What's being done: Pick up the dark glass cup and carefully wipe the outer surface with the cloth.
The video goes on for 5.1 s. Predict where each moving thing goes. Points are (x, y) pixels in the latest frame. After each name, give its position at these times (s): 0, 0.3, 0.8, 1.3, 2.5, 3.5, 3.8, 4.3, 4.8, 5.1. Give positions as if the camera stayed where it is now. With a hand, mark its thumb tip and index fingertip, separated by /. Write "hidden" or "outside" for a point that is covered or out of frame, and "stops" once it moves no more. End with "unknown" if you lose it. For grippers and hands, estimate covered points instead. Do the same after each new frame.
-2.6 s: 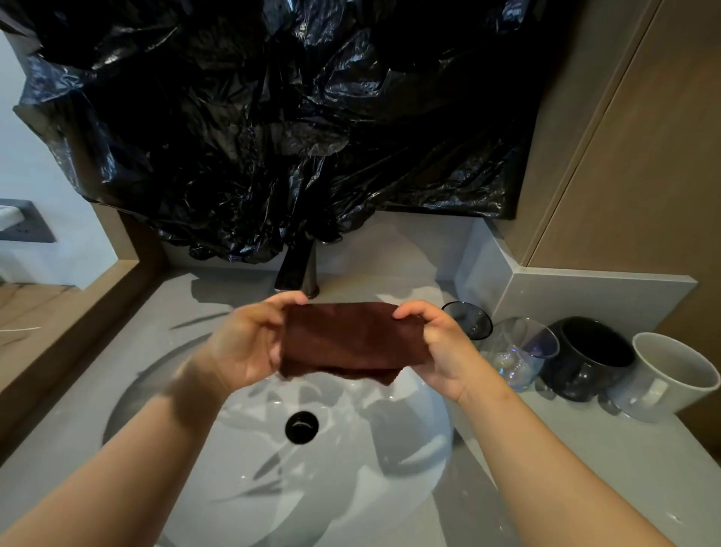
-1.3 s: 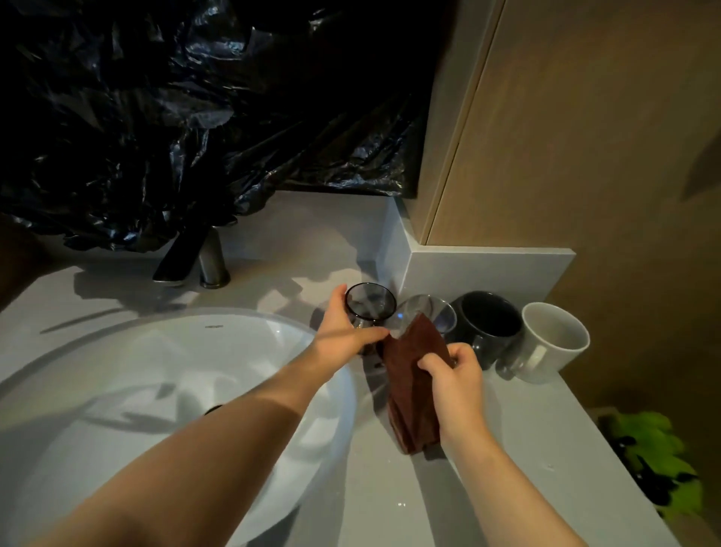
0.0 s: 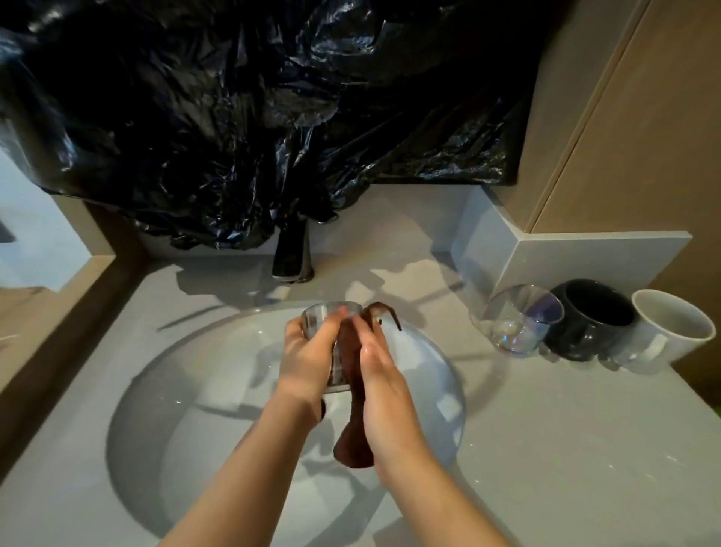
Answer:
brown cloth: (354, 389) (377, 381) (368, 365) (404, 361) (384, 351) (414, 352) (398, 366) (413, 354) (390, 379) (403, 345)
dark smoky glass cup: (332, 344) (349, 347) (353, 362) (392, 372) (388, 372) (401, 370) (393, 369) (409, 362) (399, 333) (401, 359)
left hand: (345, 303)/(332, 309) (360, 303)/(347, 315) (349, 313)/(347, 325) (392, 324)/(380, 338) (368, 309)/(392, 326) (376, 310)/(378, 322) (366, 311)/(368, 322) (388, 302)/(385, 319) (364, 289)/(370, 308) (386, 306)/(410, 320)
right hand: (351, 332)/(340, 305) (367, 323)/(367, 283) (366, 339)/(356, 302) (405, 320)/(400, 288) (398, 324)/(393, 297) (421, 292)/(421, 282) (403, 304)/(375, 316) (417, 296)/(404, 299) (397, 317)/(406, 314) (403, 292)/(389, 298)

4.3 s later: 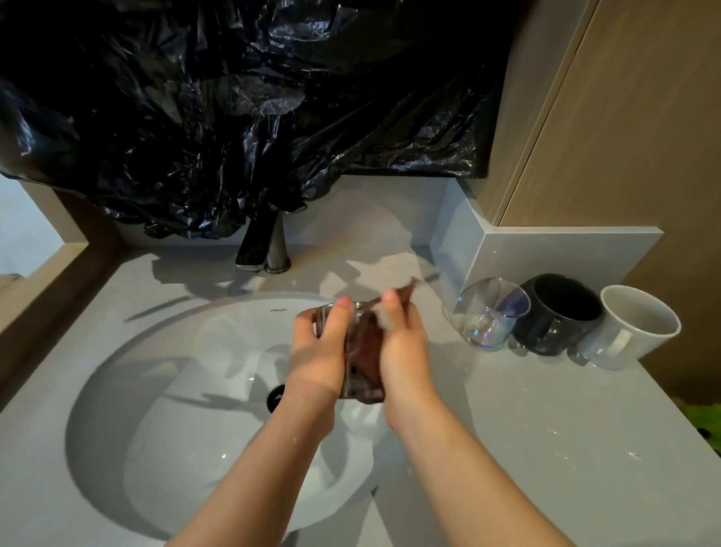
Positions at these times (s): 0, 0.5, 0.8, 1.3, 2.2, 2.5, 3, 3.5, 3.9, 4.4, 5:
brown cloth: (371, 344) (343, 368) (357, 335) (372, 327) (378, 332) (385, 351) (363, 363) (354, 368) (367, 367) (359, 379) (364, 308)
dark smoky glass cup: (351, 351) (345, 322) (340, 346) (343, 338) (341, 330) (347, 332) (338, 329) (332, 335) (336, 345) (325, 322) (326, 342)
left hand: (345, 292)/(343, 309) (322, 279)/(332, 298) (336, 295)/(369, 310) (318, 287)/(348, 307) (319, 280)/(370, 309) (348, 289)/(374, 310) (328, 286)/(352, 303) (340, 285)/(339, 285) (350, 294)/(346, 301) (303, 277)/(305, 303) (336, 301)/(357, 329)
right hand: (376, 286)/(365, 290) (353, 307)/(361, 304) (358, 282)/(346, 288) (384, 275)/(391, 288) (376, 294)/(379, 279) (384, 282)/(376, 265) (370, 294)/(360, 273) (356, 299)/(358, 264) (369, 297)/(345, 292) (363, 314)/(356, 288) (344, 329)/(329, 313)

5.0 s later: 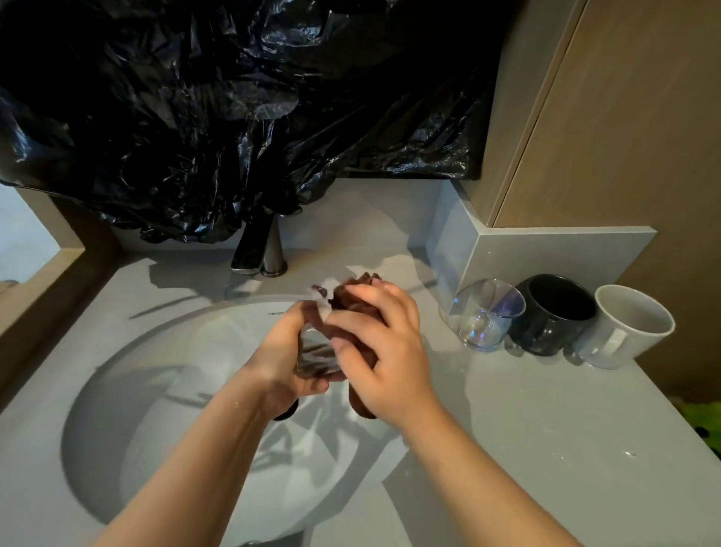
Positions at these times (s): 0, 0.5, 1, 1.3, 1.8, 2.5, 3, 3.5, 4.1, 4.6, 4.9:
brown cloth: (358, 310) (366, 365) (404, 374) (352, 353) (405, 369) (396, 379) (356, 369) (369, 367) (360, 356) (371, 368) (375, 374)
dark smoky glass cup: (321, 344) (350, 308) (358, 344) (344, 310) (359, 333) (347, 357) (333, 333) (344, 334) (332, 328) (326, 336) (324, 338)
left hand: (331, 303)/(352, 331) (337, 285)/(331, 287) (346, 319)/(348, 314) (339, 292)/(323, 290) (348, 306)/(348, 304) (370, 330)/(363, 306) (361, 303)/(362, 314) (339, 309)/(362, 331) (328, 303)/(328, 312) (330, 302)/(353, 340) (324, 301)/(347, 330)
right hand: (338, 331)/(323, 315) (390, 292)/(345, 295) (376, 306)/(351, 314) (379, 297)/(377, 276) (379, 293)/(359, 304) (372, 316)/(352, 306) (362, 299)/(365, 269) (379, 286)/(380, 308) (355, 328)/(369, 297) (352, 383)/(347, 324) (355, 380)/(349, 351)

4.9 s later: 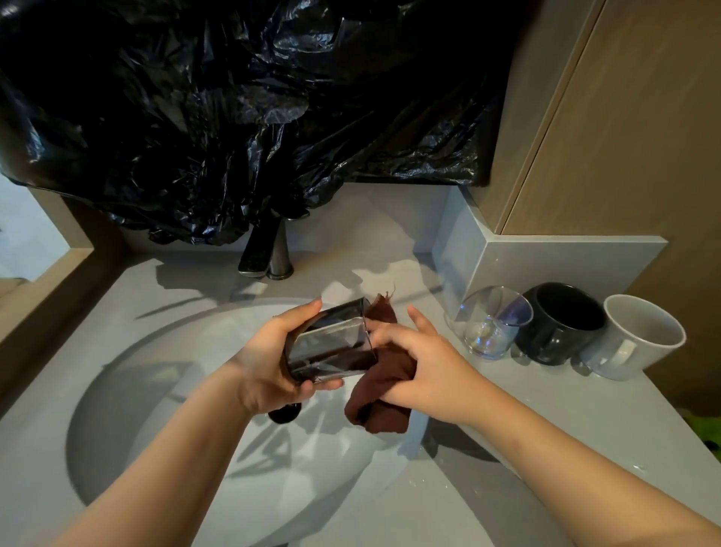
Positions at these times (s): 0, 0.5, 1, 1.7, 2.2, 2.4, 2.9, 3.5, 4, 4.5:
brown cloth: (381, 381) (371, 422) (377, 393) (382, 376) (392, 355) (380, 359) (370, 358) (403, 379) (405, 377) (428, 391)
dark smoky glass cup: (330, 343) (357, 358) (342, 350) (351, 342) (359, 327) (359, 331) (347, 332) (362, 338) (369, 338) (384, 363)
left hand: (331, 306)/(352, 335) (358, 313)/(339, 331) (340, 312)/(349, 342) (339, 301)/(336, 321) (351, 297)/(363, 324) (335, 285)/(353, 323) (328, 287)/(344, 312) (349, 297)/(352, 301) (365, 313)/(363, 304) (381, 337)/(376, 328)
right hand: (360, 386)/(355, 357) (353, 419)/(327, 388) (358, 398)/(351, 343) (339, 395)/(340, 348) (361, 376)/(355, 371) (349, 374)/(335, 363) (339, 373)/(340, 376) (359, 344)/(350, 337) (367, 328)/(360, 334) (389, 341)/(376, 353)

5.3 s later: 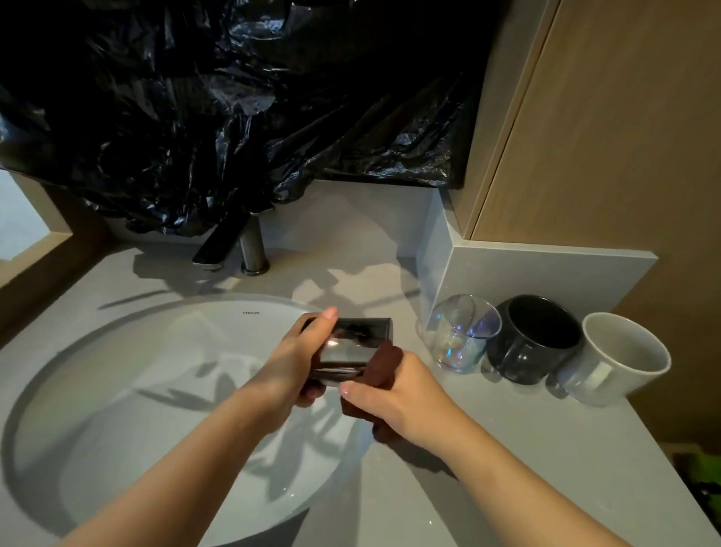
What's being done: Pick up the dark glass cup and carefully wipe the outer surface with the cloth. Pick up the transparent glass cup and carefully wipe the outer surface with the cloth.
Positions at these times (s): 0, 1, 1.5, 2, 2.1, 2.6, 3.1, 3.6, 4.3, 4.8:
brown cloth: (376, 374) (377, 372) (375, 375) (389, 346) (350, 369) (357, 393) (370, 397) (386, 400) (483, 404) (499, 393)
dark smoky glass cup: (349, 348) (347, 347) (334, 393) (319, 340) (323, 329) (315, 327) (333, 319) (358, 322) (393, 326) (404, 318)
left hand: (341, 309)/(347, 335) (340, 316)/(341, 330) (350, 420)/(370, 372) (338, 319)/(326, 307) (329, 303)/(333, 303) (325, 304)/(310, 306) (373, 353)/(325, 283) (396, 367)/(354, 281) (416, 339)/(387, 299) (429, 338)/(393, 294)
right hand: (339, 388)/(346, 396) (347, 346)/(348, 361) (331, 377)/(338, 385) (380, 313)/(369, 313) (349, 336)/(346, 298) (362, 339)/(347, 317) (368, 336)/(341, 343) (387, 332)/(344, 346) (501, 360)/(487, 361) (523, 354)/(508, 360)

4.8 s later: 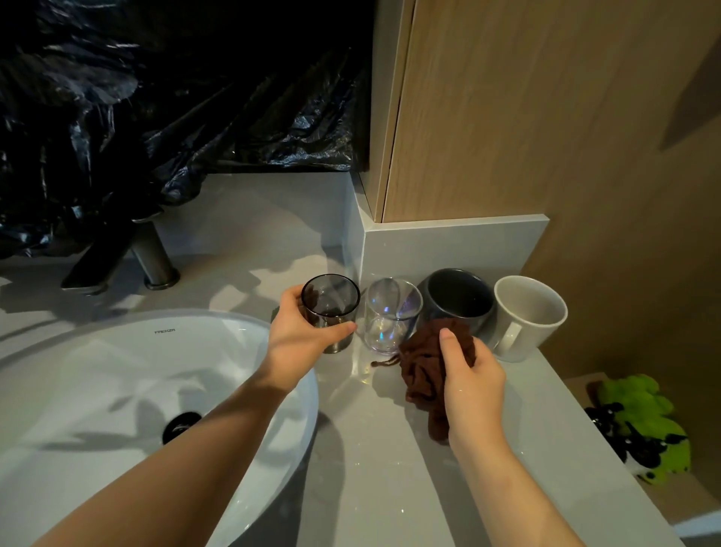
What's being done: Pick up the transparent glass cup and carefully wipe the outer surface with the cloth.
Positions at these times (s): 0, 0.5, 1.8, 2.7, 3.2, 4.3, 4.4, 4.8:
brown cloth: (426, 370) (435, 377) (446, 397) (317, 419) (256, 454) (284, 416) (303, 414) (272, 397)
clear iridescent glass cup: (390, 315) (390, 315) (397, 359) (236, 393) (170, 436) (255, 366) (264, 364) (248, 337)
left hand: (357, 326)/(316, 288) (331, 304)/(321, 292) (417, 376)/(373, 314) (265, 411)/(224, 352) (130, 481)/(176, 400) (282, 323)/(282, 336) (278, 316)/(280, 332) (275, 304)/(280, 319)
right hand: (443, 328)/(430, 337) (456, 327)/(443, 334) (461, 348)/(453, 355) (323, 363)/(308, 373) (251, 396)/(244, 416) (298, 346)/(295, 312) (308, 338)/(290, 316) (273, 326)/(283, 287)

